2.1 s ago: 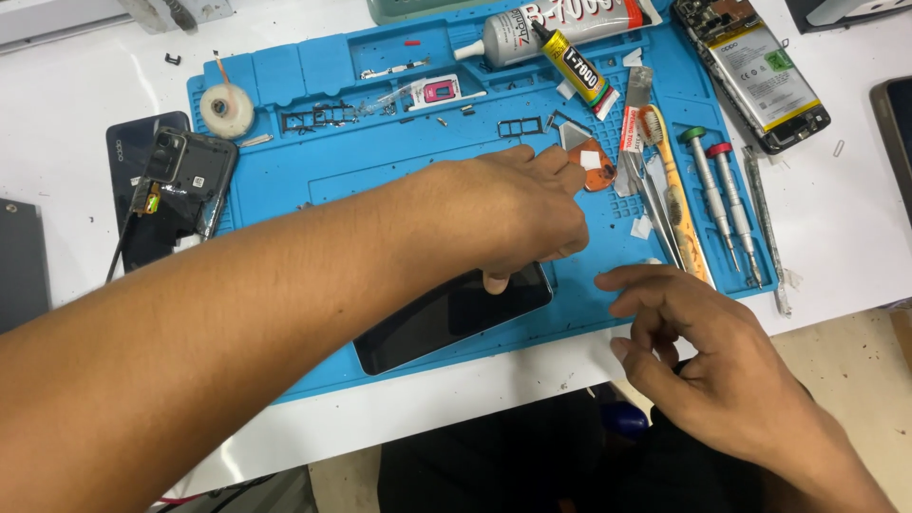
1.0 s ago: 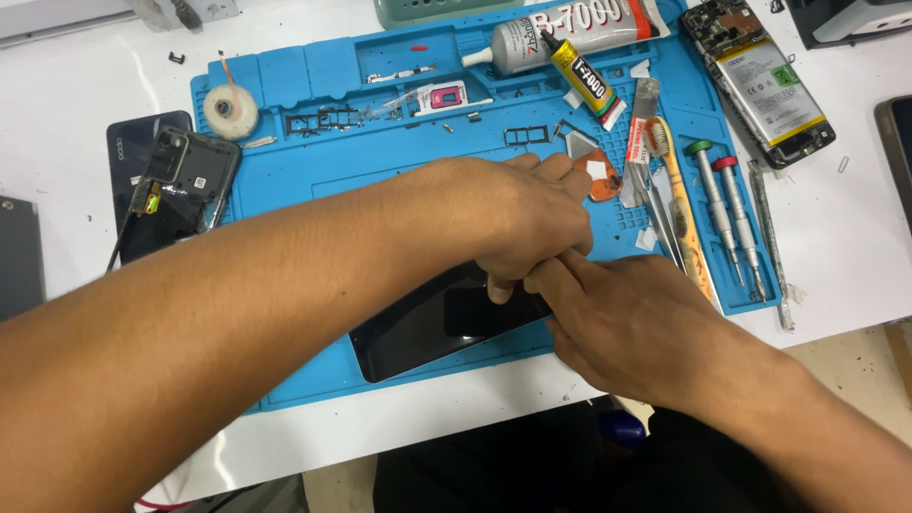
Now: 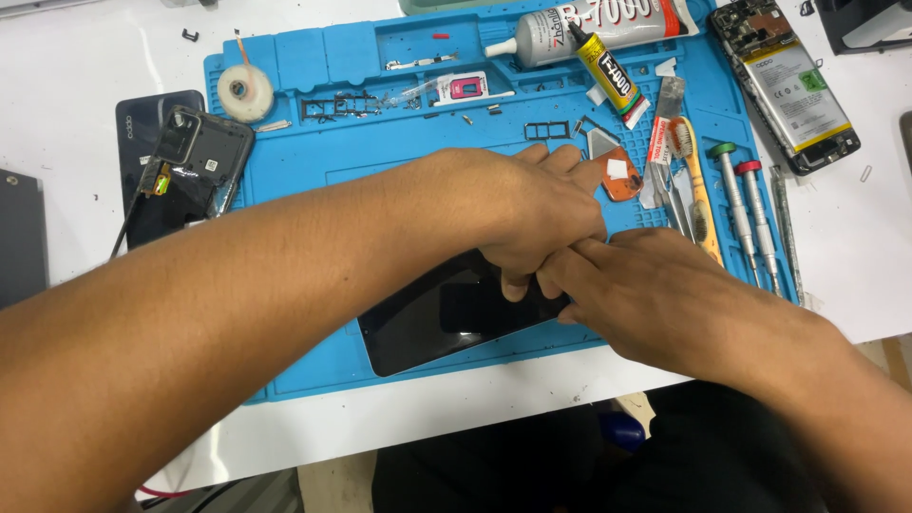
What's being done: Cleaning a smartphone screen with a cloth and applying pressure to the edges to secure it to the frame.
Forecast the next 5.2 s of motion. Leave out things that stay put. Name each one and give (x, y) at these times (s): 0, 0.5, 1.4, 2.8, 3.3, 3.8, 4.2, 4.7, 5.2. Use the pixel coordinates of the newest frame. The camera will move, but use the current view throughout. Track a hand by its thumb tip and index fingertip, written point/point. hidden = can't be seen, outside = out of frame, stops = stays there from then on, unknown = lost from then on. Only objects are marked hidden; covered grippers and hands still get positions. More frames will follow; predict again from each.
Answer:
left hand: (512, 303)/(566, 284) (502, 297)/(563, 254) (372, 328)/(465, 309) (385, 329)/(470, 314) (389, 326)/(470, 313) (395, 326)/(472, 312) (401, 325)/(467, 310) (416, 328)/(399, 317) (403, 347)/(380, 316)
right hand: (570, 317)/(560, 295) (575, 310)/(571, 300) (625, 279)/(584, 302) (626, 281)/(577, 292) (576, 293)/(570, 292) (584, 299)/(576, 300) (585, 300)/(588, 306) (573, 310)/(590, 306) (579, 307)/(588, 304)

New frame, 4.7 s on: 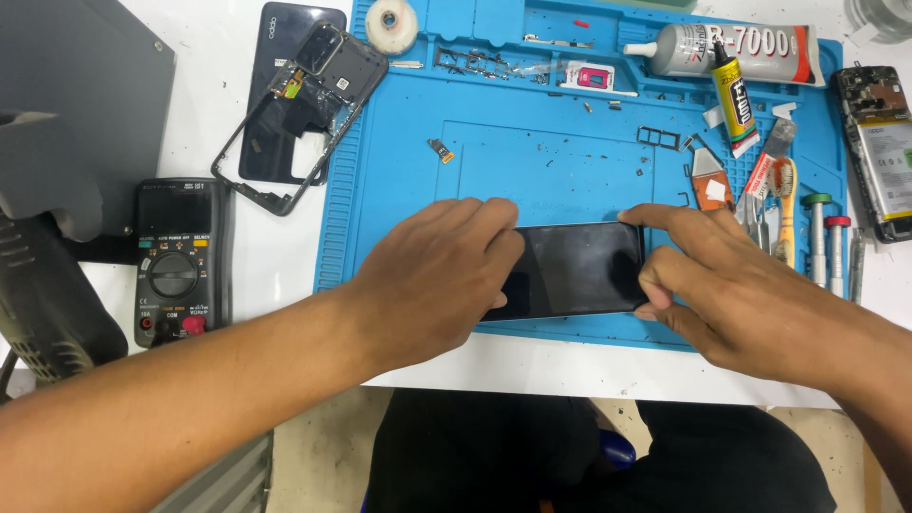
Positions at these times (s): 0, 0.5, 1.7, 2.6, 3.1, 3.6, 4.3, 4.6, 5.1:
left hand: (497, 288)/(490, 272) (481, 302)/(466, 268) (446, 303)/(472, 263) (445, 302)/(464, 257) (445, 303)/(459, 264) (445, 300)/(459, 266) stops
right hand: (651, 309)/(673, 307) (655, 308)/(670, 306) (673, 315)/(673, 315) (681, 314)/(679, 319) (685, 314)/(679, 319) (682, 317)/(680, 317) (682, 312)/(683, 318) (678, 312)/(678, 318) (668, 316)/(677, 317)

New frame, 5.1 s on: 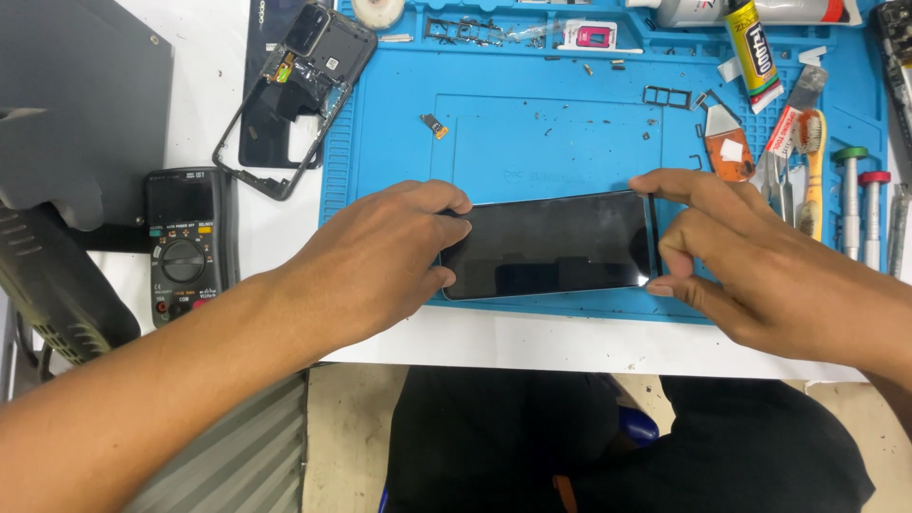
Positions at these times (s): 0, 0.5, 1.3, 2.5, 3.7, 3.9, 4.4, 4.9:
left hand: (447, 276)/(456, 245) (447, 276)/(455, 250) (448, 275)/(460, 244) (448, 279)/(452, 259) (448, 276)/(447, 262) (448, 276)/(450, 257) (450, 274)/(464, 231) (465, 304)/(472, 205)
right hand: (680, 284)/(688, 285) (672, 287)/(689, 286) (668, 278)/(682, 281) (658, 291)/(688, 279) (659, 284)/(689, 279) (660, 287)/(688, 282) (678, 292)/(692, 285) (665, 290)/(688, 276)

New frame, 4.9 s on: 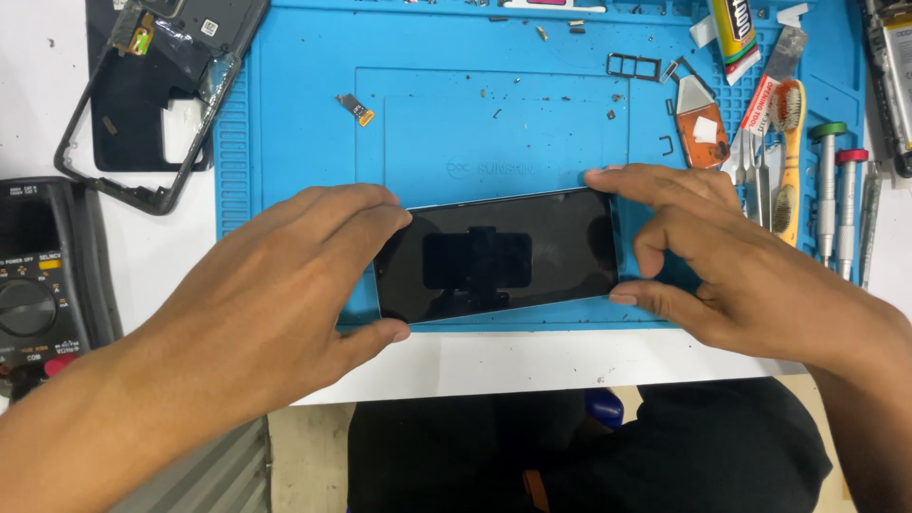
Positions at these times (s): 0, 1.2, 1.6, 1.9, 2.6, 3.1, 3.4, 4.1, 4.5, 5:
black-screen smartphone with light blue frame: (494, 255) (493, 255) (497, 258) (521, 255) (565, 224) (604, 187) (596, 224) (620, 192) (589, 207) (621, 232)
left hand: (403, 335)/(403, 215) (402, 326)/(400, 228) (405, 326)/(406, 236) (499, 330)/(500, 176) (535, 273)/(529, 159) (612, 241)/(588, 113) (617, 119)/(588, 84) (610, 52)/(619, 57) (561, 85)/(572, 79) (628, 43)/(624, 60)
right hand: (629, 300)/(654, 285) (626, 303)/(639, 254) (622, 309)/(649, 269) (615, 306)/(644, 278) (645, 274)/(626, 188) (661, 188)/(669, 131) (688, 205)/(660, 165) (669, 260)/(622, 198) (651, 259)/(606, 214) (678, 284)/(598, 173)

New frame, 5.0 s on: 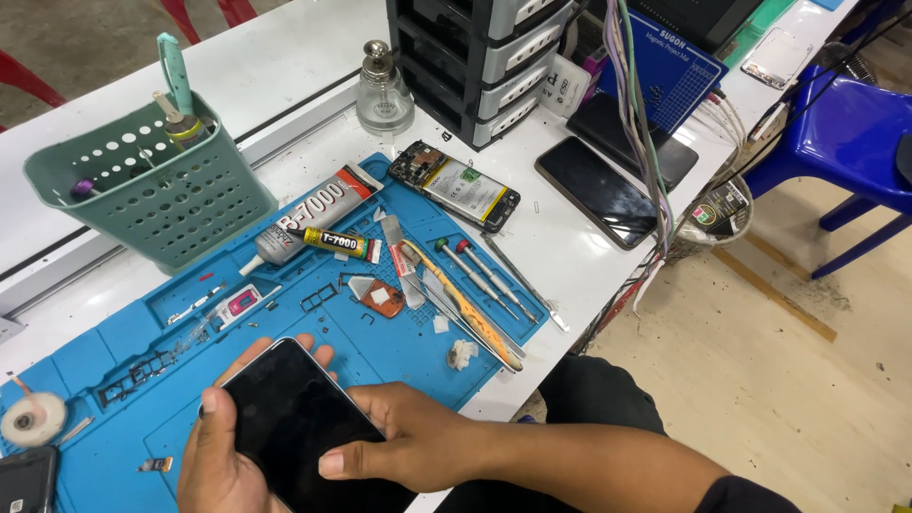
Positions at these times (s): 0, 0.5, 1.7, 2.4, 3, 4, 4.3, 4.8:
black-screen smartphone with light blue frame: (314, 435) (310, 466) (322, 498) (336, 471) (357, 466) (342, 454) stops
left hand: (210, 384)/(267, 343) (225, 427)/(287, 373) (228, 435)/(301, 397) (182, 435)/(306, 346) (212, 428)/(300, 345) (298, 432)/(308, 376) (292, 421)/(305, 381) (301, 424)/(306, 378)
right hand: (326, 456)/(292, 407) (336, 483)/(332, 465) (354, 507)/(352, 488) (374, 455)/(348, 452) (385, 446)/(360, 439) (369, 458)/(385, 466) (362, 462)/(383, 468) (361, 453)/(397, 461)

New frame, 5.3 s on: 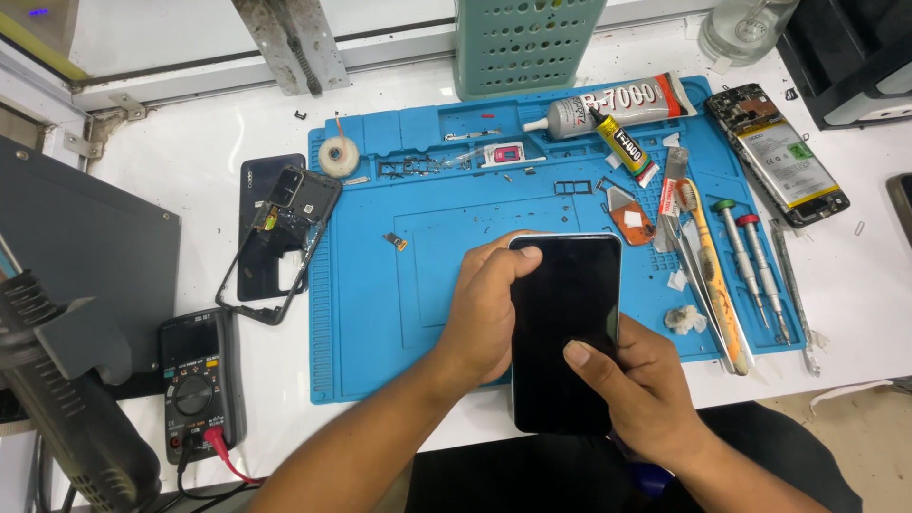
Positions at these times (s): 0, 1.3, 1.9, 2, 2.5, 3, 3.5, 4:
black-screen smartphone with light blue frame: (564, 335) (567, 335) (581, 333) (584, 333) (589, 331) (592, 326) (593, 318) (598, 312)
left hand: (537, 257)/(564, 263) (520, 274)/(571, 260) (537, 259)/(581, 269) (539, 269)/(571, 278) (545, 295)/(566, 280) (546, 313)/(593, 265) (540, 302)/(598, 242) (575, 295)/(608, 274)
right hand: (573, 345)/(591, 371) (577, 343)/(584, 362) (591, 341)/(606, 370) (593, 342)/(602, 367) (601, 340)/(596, 354) (604, 335)/(592, 344) (609, 325)/(597, 333) (606, 318)/(582, 315)

